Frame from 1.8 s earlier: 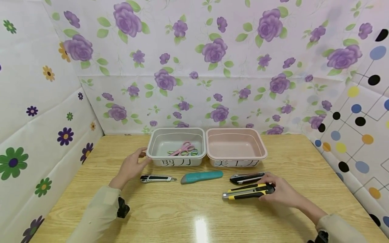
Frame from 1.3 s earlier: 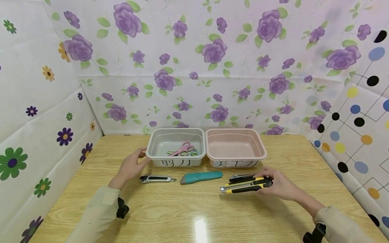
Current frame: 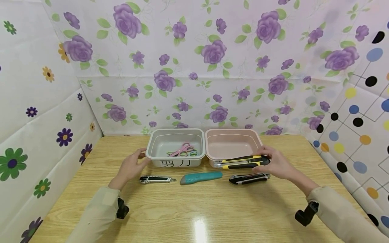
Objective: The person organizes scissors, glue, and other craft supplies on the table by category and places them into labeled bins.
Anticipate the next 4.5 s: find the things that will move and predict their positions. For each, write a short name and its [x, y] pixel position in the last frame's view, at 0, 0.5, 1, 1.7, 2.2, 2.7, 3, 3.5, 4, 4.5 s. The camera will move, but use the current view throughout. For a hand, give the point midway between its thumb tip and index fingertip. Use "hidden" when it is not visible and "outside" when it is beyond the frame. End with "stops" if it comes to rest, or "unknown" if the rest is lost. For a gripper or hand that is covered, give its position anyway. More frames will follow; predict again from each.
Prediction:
yellow and black utility knife: [243, 163] [243, 155] [243, 149] [240, 147] [237, 148] [235, 149] stops
right hand: [248, 162] [247, 155] [246, 149] [243, 146] [241, 147] [238, 147] stops

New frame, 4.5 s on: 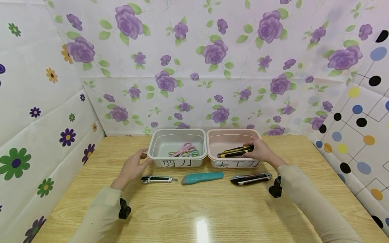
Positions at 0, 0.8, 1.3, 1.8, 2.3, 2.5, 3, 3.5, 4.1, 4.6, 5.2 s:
right hand: [239, 149] [243, 148] [251, 152] [260, 162] [265, 169] [264, 172] [259, 175] [256, 177] [257, 179] [256, 178] [253, 179]

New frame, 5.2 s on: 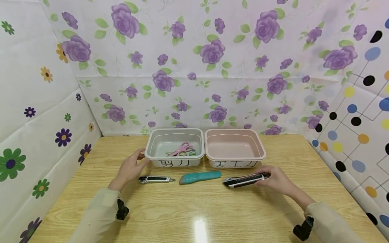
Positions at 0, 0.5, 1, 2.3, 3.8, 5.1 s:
large black and white utility knife: [246, 180] [247, 178] [247, 174] [245, 153] [238, 148] [234, 151]
right hand: [250, 178] [250, 175] [250, 171] [248, 151] [238, 146] [235, 148]

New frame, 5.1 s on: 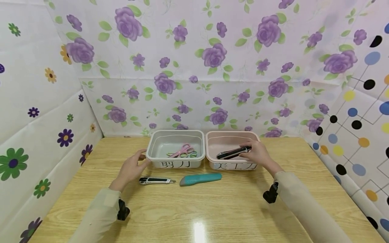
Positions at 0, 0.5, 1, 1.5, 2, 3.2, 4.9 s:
right hand: [236, 149] [236, 150] [237, 150] [237, 152] [236, 152] [234, 147] [214, 177]

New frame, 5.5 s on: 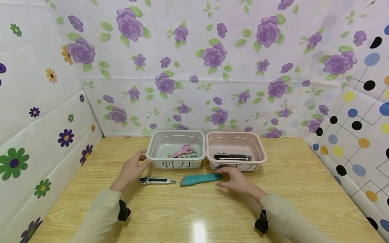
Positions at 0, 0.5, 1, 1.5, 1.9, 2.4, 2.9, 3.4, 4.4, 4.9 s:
teal utility knife: [201, 179] [201, 179] [201, 180] [201, 181] [202, 182] [203, 181] [205, 180] [208, 177] [220, 164] [226, 159]
right hand: [213, 176] [212, 176] [210, 179] [207, 180] [208, 180] [209, 179] [211, 178] [215, 175] [226, 164] [232, 159]

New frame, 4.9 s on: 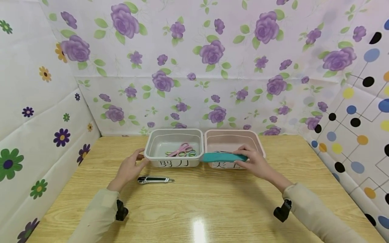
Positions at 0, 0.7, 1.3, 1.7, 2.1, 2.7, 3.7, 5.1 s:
teal utility knife: [224, 157] [232, 151] [238, 149] [237, 149] [235, 151] [233, 151] [232, 152] [233, 156]
right hand: [230, 158] [238, 150] [243, 148] [242, 148] [240, 148] [238, 147] [238, 149] [235, 145]

